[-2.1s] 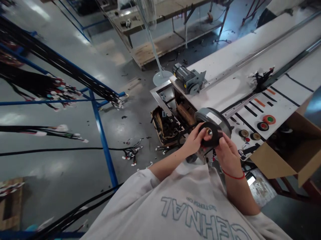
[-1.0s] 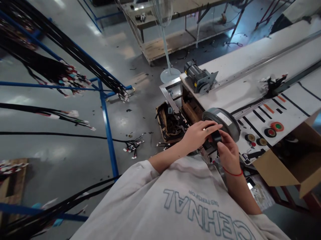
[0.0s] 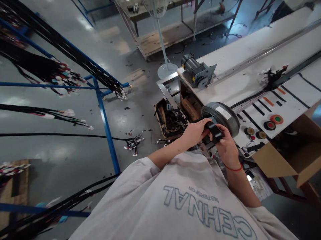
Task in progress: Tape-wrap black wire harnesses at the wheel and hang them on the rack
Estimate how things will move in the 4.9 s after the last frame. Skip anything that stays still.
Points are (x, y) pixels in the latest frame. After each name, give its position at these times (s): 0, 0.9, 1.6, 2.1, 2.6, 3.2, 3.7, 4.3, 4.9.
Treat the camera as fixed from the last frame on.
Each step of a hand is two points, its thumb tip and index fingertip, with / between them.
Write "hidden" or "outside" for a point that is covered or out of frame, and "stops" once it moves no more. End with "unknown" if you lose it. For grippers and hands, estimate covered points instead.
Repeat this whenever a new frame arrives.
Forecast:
black tape roll: (214, 131) (214, 133) (209, 142) (211, 142) (209, 144) (208, 144) (211, 139) (206, 135) (211, 137)
left hand: (206, 130)/(212, 124) (206, 129)/(211, 122) (210, 139)/(209, 141) (212, 136)/(211, 137) (208, 140)/(204, 138) (206, 137)/(207, 143) (208, 135)/(210, 139) (207, 127)/(209, 136) (209, 129)/(209, 138)
right hand: (220, 139)/(215, 127) (221, 138)/(216, 127) (213, 144)/(211, 149) (216, 142)/(214, 146) (215, 146)/(216, 145) (214, 147)/(216, 148) (217, 141)/(219, 142) (209, 126)/(208, 125) (217, 147)/(214, 147)

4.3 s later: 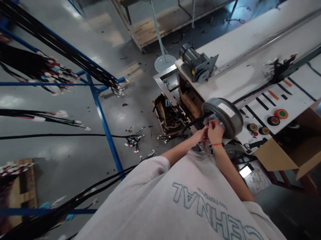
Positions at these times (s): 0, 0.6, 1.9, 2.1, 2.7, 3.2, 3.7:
left hand: (208, 124)/(210, 133) (210, 126)/(211, 135) (206, 128)/(206, 131) (212, 130)/(205, 128) (212, 116)/(204, 120) (200, 118)/(195, 122) (208, 127)/(203, 134)
right hand: (210, 123)/(209, 122) (220, 146)/(216, 145) (208, 141)/(207, 126) (215, 145)/(212, 135) (207, 123)/(209, 127) (206, 124)/(203, 120) (274, 135)/(269, 132)

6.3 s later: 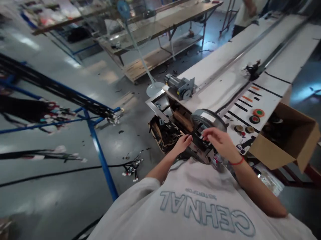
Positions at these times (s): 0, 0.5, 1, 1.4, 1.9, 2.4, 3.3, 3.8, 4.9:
left hand: (193, 135)/(192, 141) (190, 130)/(190, 137) (195, 142)/(194, 144) (196, 142)/(194, 142) (192, 151)/(190, 156) (190, 151)/(189, 153) (196, 146)/(191, 151) (189, 159)/(184, 163) (195, 140)/(196, 145)
right hand: (206, 139)/(200, 135) (199, 128)/(197, 129) (197, 130)/(195, 129) (194, 129)/(196, 135) (244, 132)/(249, 138) (244, 132)/(250, 141) stops

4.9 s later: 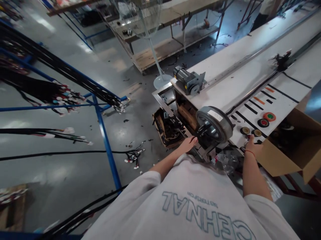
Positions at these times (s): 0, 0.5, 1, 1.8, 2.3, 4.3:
black wire harness with white connectors: (251, 95) (250, 94) (254, 93) (259, 92) (257, 95) (239, 97)
left hand: (197, 137)/(198, 143) (198, 122)/(189, 116) (197, 147)/(194, 149) (192, 143)/(190, 148) (187, 131)/(187, 133) (167, 143)/(172, 143)
right hand: (251, 136)/(257, 145) (251, 137)/(257, 145) (249, 135)/(256, 145) (248, 137)/(255, 145) (245, 106)/(244, 104) unknown

